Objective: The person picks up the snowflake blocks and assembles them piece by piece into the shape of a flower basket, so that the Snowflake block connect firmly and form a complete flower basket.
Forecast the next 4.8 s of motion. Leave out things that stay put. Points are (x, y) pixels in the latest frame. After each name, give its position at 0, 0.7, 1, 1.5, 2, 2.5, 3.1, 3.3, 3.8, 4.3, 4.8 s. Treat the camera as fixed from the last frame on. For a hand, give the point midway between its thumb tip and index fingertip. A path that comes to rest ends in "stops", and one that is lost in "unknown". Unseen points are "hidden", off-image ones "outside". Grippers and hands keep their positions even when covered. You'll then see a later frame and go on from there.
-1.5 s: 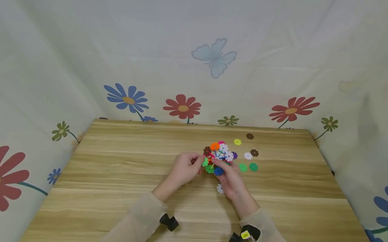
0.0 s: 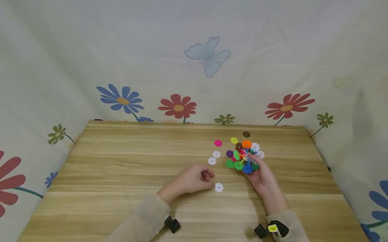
multicolored snowflake block basket: (245, 158) (236, 160) (228, 162) (224, 164) (223, 165) (229, 163) (234, 161) (232, 162) (228, 163) stops
light green snowflake block: (236, 155) (226, 152) (218, 155) (212, 158) (212, 159) (221, 152) (229, 147) (228, 148) (226, 149) stops
white snowflake block: (219, 188) (214, 183) (208, 162) (211, 168) (212, 170) (218, 160) (224, 154) (223, 155) (218, 154) stops
left hand: (208, 180) (208, 180) (202, 160) (206, 165) (206, 166) (204, 155) (206, 162) (205, 165) (207, 164) (208, 165) (210, 166)
right hand: (240, 152) (230, 156) (223, 157) (217, 160) (217, 161) (224, 160) (228, 157) (226, 158) (219, 158) stops

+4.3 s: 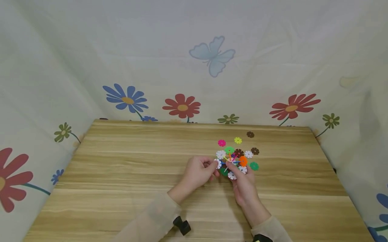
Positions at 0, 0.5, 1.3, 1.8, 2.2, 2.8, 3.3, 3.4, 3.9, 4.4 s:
multicolored snowflake block basket: (232, 164) (231, 165) (228, 167) (237, 163) (240, 162) (232, 165) (228, 166) (228, 166) (227, 167) (226, 169)
light green snowflake block: (229, 150) (229, 151) (231, 154) (243, 151) (248, 151) (239, 155) (235, 156) (235, 157) (234, 157) (233, 158)
white snowflake block: (221, 155) (220, 155) (222, 152) (234, 150) (240, 148) (230, 152) (227, 153) (227, 153) (225, 154) (224, 156)
white snowflake block: (218, 163) (219, 165) (217, 159) (227, 154) (232, 153) (222, 156) (218, 156) (218, 156) (216, 159) (215, 161)
white snowflake block: (219, 154) (219, 154) (219, 154) (219, 154) (220, 153) (207, 159) (212, 165) (213, 165) (213, 168) (214, 171)
left hand: (212, 164) (214, 166) (211, 159) (208, 151) (214, 152) (203, 157) (206, 164) (206, 165) (207, 168) (208, 170)
right hand: (224, 158) (223, 159) (225, 160) (233, 157) (238, 153) (229, 159) (225, 161) stops

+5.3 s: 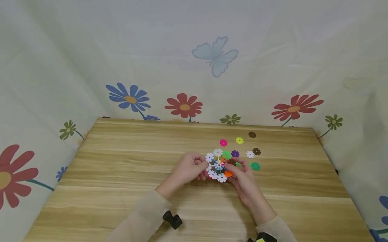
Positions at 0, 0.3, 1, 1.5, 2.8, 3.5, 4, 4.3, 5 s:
multicolored snowflake block basket: (219, 166) (212, 164) (200, 162) (179, 154) (177, 151) stops
light green snowflake block: (227, 155) (219, 153) (207, 152) (186, 144) stops
white snowflake block: (218, 153) (210, 151) (199, 149) (179, 142) (178, 139) stops
white snowflake block: (210, 157) (202, 156) (192, 153) (171, 145) (171, 141) stops
white snowflake block: (210, 167) (202, 166) (190, 162) (170, 154) (166, 147) stops
white snowflake block: (250, 155) (250, 155) (250, 155) (250, 155) (250, 155) (250, 155) (247, 158) (239, 155) (230, 155)
purple snowflake block: (235, 154) (235, 154) (235, 154) (235, 154) (235, 154) (236, 154) (232, 157) (221, 155) (222, 155)
left hand: (202, 165) (196, 164) (185, 159) (165, 151) (220, 147) (230, 152) (223, 157) (215, 152) (215, 153)
right hand: (222, 160) (217, 163) (205, 162) (184, 154) (247, 151) (244, 153) (240, 156) (233, 153) (223, 152)

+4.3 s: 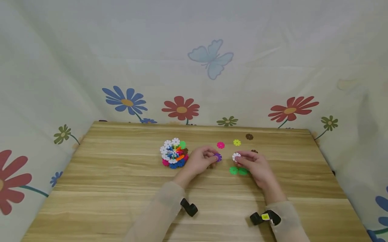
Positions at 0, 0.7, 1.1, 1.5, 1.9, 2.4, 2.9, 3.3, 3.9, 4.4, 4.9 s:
white snowflake block: (236, 157) (228, 157) (227, 158) (229, 157) (228, 156) (228, 157) (228, 157) (228, 157) (226, 159) (230, 157) (235, 156)
purple snowflake block: (218, 157) (219, 157) (222, 158) (218, 155) (220, 157) (222, 157) (222, 157) (222, 158) (222, 159) (224, 158) (232, 150)
left hand: (213, 155) (213, 155) (214, 157) (212, 155) (214, 157) (214, 158) (214, 157) (214, 158) (215, 160) (218, 157) (216, 143)
right hand: (230, 155) (221, 154) (220, 155) (223, 154) (223, 153) (222, 155) (222, 156) (222, 156) (220, 158) (220, 156) (229, 150)

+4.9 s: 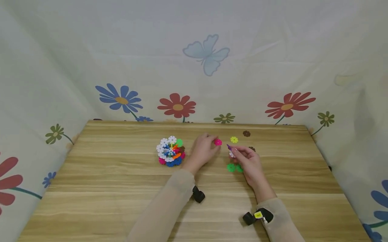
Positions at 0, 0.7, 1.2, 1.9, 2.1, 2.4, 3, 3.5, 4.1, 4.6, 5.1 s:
white snowflake block: (232, 154) (230, 155) (226, 159) (230, 154) (229, 155) (229, 154) (228, 154) (226, 157) (240, 157) (242, 158) (243, 159)
purple snowflake block: (229, 147) (227, 149) (220, 155) (222, 154) (221, 153) (221, 154) (221, 156) (219, 159) (233, 155) (236, 156) (238, 156)
pink snowflake block: (218, 142) (212, 149) (213, 152) (214, 155) (214, 155) (213, 156) (214, 156) (214, 159) (225, 155) (234, 153) (233, 153)
left hand: (213, 141) (208, 151) (208, 152) (210, 155) (210, 155) (210, 156) (211, 156) (210, 161) (220, 154) (225, 160) (222, 166)
right hand: (226, 148) (222, 148) (217, 153) (219, 152) (218, 153) (218, 152) (217, 153) (215, 156) (224, 153) (230, 150) (230, 150)

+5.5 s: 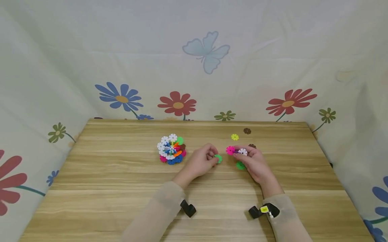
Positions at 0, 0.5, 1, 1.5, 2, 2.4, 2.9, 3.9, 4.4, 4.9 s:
white snowflake block: (243, 153) (239, 153) (239, 153) (240, 155) (240, 155) (241, 155) (247, 158) (252, 155) (244, 155) (244, 156)
purple snowflake block: (236, 151) (233, 153) (233, 153) (233, 153) (233, 152) (234, 153) (242, 155) (248, 151) hidden hidden
pink snowflake block: (230, 151) (226, 152) (226, 153) (226, 153) (226, 154) (227, 154) (236, 151) (244, 146) (233, 149) (233, 149)
light green snowflake block: (218, 159) (219, 157) (219, 156) (221, 156) (220, 156) (222, 156) (229, 154) (237, 146) (226, 152) (226, 152)
light green snowflake block: (241, 165) (241, 165) (241, 165) (241, 165) (241, 165) (241, 165) (241, 165) (230, 162) (218, 152) (218, 153)
left hand: (213, 156) (214, 156) (213, 157) (215, 156) (214, 153) (215, 155) (218, 157) (226, 162) (212, 150) (212, 151)
right hand: (227, 150) (223, 151) (222, 151) (222, 152) (221, 152) (221, 152) (232, 147) (238, 141) (224, 147) (223, 148)

